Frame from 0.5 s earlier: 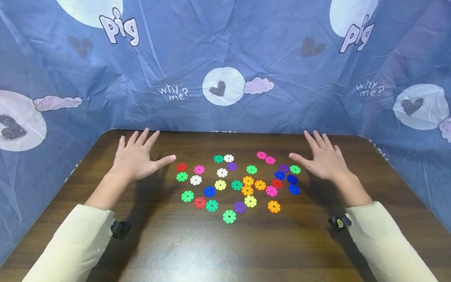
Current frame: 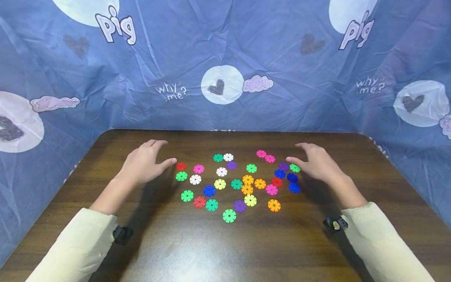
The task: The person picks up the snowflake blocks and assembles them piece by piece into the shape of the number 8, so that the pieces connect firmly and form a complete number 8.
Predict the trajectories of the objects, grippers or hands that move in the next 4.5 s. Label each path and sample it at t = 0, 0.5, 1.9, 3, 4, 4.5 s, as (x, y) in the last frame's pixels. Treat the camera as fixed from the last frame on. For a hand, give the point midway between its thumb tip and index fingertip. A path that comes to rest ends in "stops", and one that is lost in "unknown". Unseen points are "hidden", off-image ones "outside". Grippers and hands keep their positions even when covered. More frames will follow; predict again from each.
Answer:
light green snowflake block: (230, 215) (230, 215) (230, 215) (230, 201) stops
purple snowflake block: (240, 207) (240, 207) (239, 206) (241, 195) (235, 195) (237, 196)
left hand: (172, 151) (190, 168) (228, 213) (228, 196) stops
right hand: (286, 152) (266, 171) (236, 203) (239, 191) (234, 192) (235, 192)

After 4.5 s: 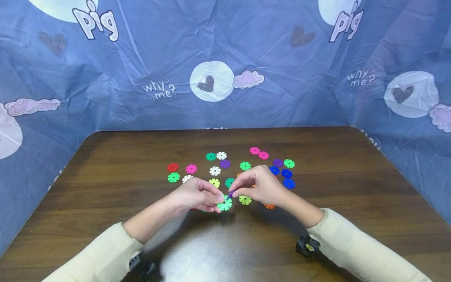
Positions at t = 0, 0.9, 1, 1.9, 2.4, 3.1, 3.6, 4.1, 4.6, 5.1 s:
light green snowflake block: (225, 203) (226, 209) (225, 203) (216, 197) (217, 197) (215, 194) (216, 195) (212, 191) (218, 185) (223, 203)
purple snowflake block: (230, 195) (231, 200) (231, 193) (222, 188) (223, 188) (223, 185) (223, 187) (220, 186) (223, 176) (226, 193)
orange snowflake block: (270, 206) (270, 206) (270, 206) (269, 203) (267, 200) (236, 180) (232, 183) (229, 185) (227, 168) (230, 185)
left hand: (222, 198) (223, 202) (221, 198) (214, 191) (214, 190) (213, 188) (214, 188) (211, 185) (214, 180) (218, 195)
right hand: (228, 192) (228, 195) (230, 187) (257, 199) (259, 197) (233, 176) (229, 180) (227, 179) (230, 165) (229, 181)

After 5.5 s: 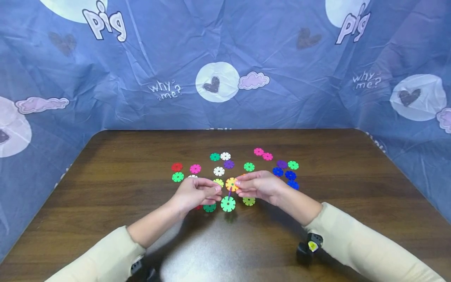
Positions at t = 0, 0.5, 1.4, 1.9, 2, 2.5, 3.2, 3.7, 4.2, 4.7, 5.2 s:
light green snowflake block: (228, 204) (224, 207) (219, 209) (218, 210) (217, 210) (215, 212) (217, 212) (218, 215) (222, 210) (223, 215) (225, 224)
purple snowflake block: (230, 193) (226, 196) (220, 199) (219, 199) (218, 199) (216, 201) (219, 201) (219, 204) (223, 198) (223, 204) (223, 213)
orange snowflake block: (233, 184) (228, 186) (222, 189) (221, 190) (221, 191) (220, 192) (222, 191) (223, 195) (225, 188) (225, 194) (223, 202)
yellow snowflake block: (249, 201) (249, 201) (249, 201) (248, 200) (248, 200) (247, 197) (235, 185) (230, 190) (231, 182) (230, 187) (228, 193)
left hand: (219, 186) (223, 183) (219, 185) (217, 186) (217, 186) (217, 188) (221, 187) (221, 188) (223, 183) (223, 189) (221, 197)
right hand: (233, 181) (229, 182) (242, 166) (246, 197) (246, 198) (244, 194) (233, 182) (230, 185) (231, 179) (231, 184) (229, 188)

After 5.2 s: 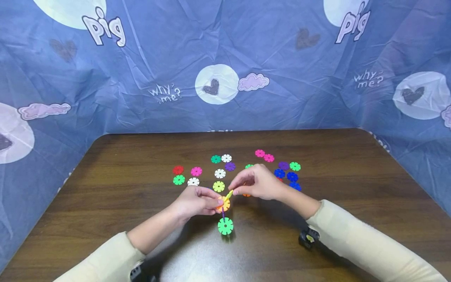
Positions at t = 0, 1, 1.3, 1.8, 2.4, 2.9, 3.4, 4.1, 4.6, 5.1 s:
light green snowflake block: (225, 226) (218, 223) (216, 222) (213, 219) (211, 220) (214, 211) (227, 215) (234, 222) (234, 234) (214, 231)
purple snowflake block: (223, 215) (216, 212) (215, 210) (213, 207) (213, 209) (214, 199) (222, 205) (227, 214) (227, 226) (206, 223)
orange snowflake block: (223, 204) (215, 203) (215, 201) (214, 197) (216, 199) (216, 189) (218, 195) (221, 204) (221, 216) (200, 214)
yellow snowflake block: (228, 196) (221, 194) (221, 192) (221, 190) (223, 192) (222, 181) (221, 187) (222, 194) (222, 205) (201, 203)
orange snowflake block: (247, 194) (247, 207) (245, 209) (237, 184) (234, 188) (229, 176) (226, 177) (223, 185) (222, 196) (202, 194)
left hand: (221, 199) (214, 195) (214, 194) (214, 191) (215, 192) (212, 183) (215, 190) (215, 184) (219, 192) (201, 190)
right hand: (230, 190) (242, 205) (240, 207) (233, 180) (229, 183) (226, 169) (228, 174) (227, 179) (224, 189) (213, 190)

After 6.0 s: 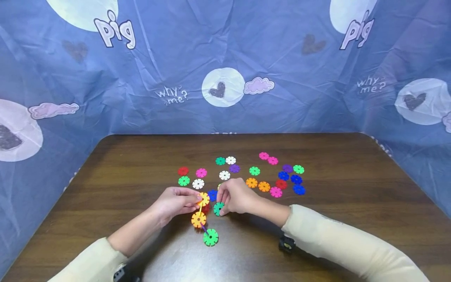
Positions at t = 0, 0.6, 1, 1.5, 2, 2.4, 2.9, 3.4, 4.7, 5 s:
light green snowflake block: (211, 237) (224, 236) (228, 236) (230, 237) (235, 239) (242, 234) (242, 247) (241, 235) (241, 227) (240, 227)
purple snowflake block: (204, 229) (218, 226) (222, 225) (224, 227) (228, 228) (235, 224) (236, 238) (233, 227) (233, 220) (233, 220)
orange snowflake block: (199, 219) (214, 216) (218, 215) (220, 216) (224, 218) (229, 215) (229, 230) (226, 219) (225, 212) (226, 211)
yellow snowflake block: (201, 208) (217, 204) (222, 204) (222, 205) (227, 207) (230, 203) (231, 217) (226, 207) (225, 201) (226, 200)
orange snowflake block: (203, 200) (220, 196) (225, 196) (226, 196) (230, 198) (231, 193) (232, 207) (227, 198) (225, 191) (226, 191)
teal snowflake block: (219, 209) (232, 190) (237, 190) (236, 191) (238, 192) (239, 187) (239, 200) (235, 189) (232, 184) (234, 182)
orange snowflake block: (264, 186) hidden hidden hidden hidden hidden hidden (265, 187) (248, 182) (244, 178)
left hand: (202, 194) (219, 191) (223, 191) (225, 190) (227, 192) (228, 190) (230, 200) (225, 192) (223, 187) (223, 185)
right hand: (218, 205) (230, 187) (235, 186) (234, 188) (234, 188) (236, 185) (238, 195) (258, 182) (245, 178) (242, 174)

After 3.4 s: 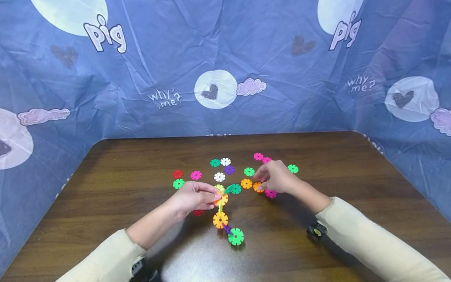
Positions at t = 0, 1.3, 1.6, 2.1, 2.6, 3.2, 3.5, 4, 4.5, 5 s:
light green snowflake block: (236, 237) (236, 229) (235, 228) (226, 230) (236, 214) (255, 207) (258, 215) (257, 216) (259, 219) (254, 210)
purple snowflake block: (228, 229) (228, 222) (227, 221) (221, 221) (229, 208) (246, 206) (249, 215) (249, 218) (251, 222) (246, 213)
orange snowflake block: (221, 220) (220, 214) (220, 212) (215, 211) (221, 200) (237, 203) (240, 213) (240, 218) (242, 224) (237, 216)
yellow snowflake block: (221, 208) (220, 203) (220, 201) (217, 200) (221, 190) (232, 194) (234, 204) (233, 212) (234, 217) (228, 210)
orange snowflake block: (221, 199) (220, 193) (220, 192) (220, 191) (221, 181) (227, 186) (229, 197) (225, 205) (226, 211) (219, 205)
teal snowflake block: (228, 190) (226, 185) (227, 183) (228, 184) (227, 173) (230, 177) (231, 188) (226, 195) (225, 201) (217, 196)
orange snowflake block: (259, 187) (242, 183) (238, 179) (237, 180) (235, 169) (234, 169) (233, 179) (227, 185) (226, 192) (217, 187)
left hand: (220, 193) (217, 188) (217, 187) (218, 185) (218, 175) (223, 182) (221, 184) (222, 180) (222, 187) (214, 183)
right hand: (252, 183) (239, 179) (236, 175) (234, 176) (232, 163) (233, 163) (232, 173) (225, 177) (226, 181) (253, 175)

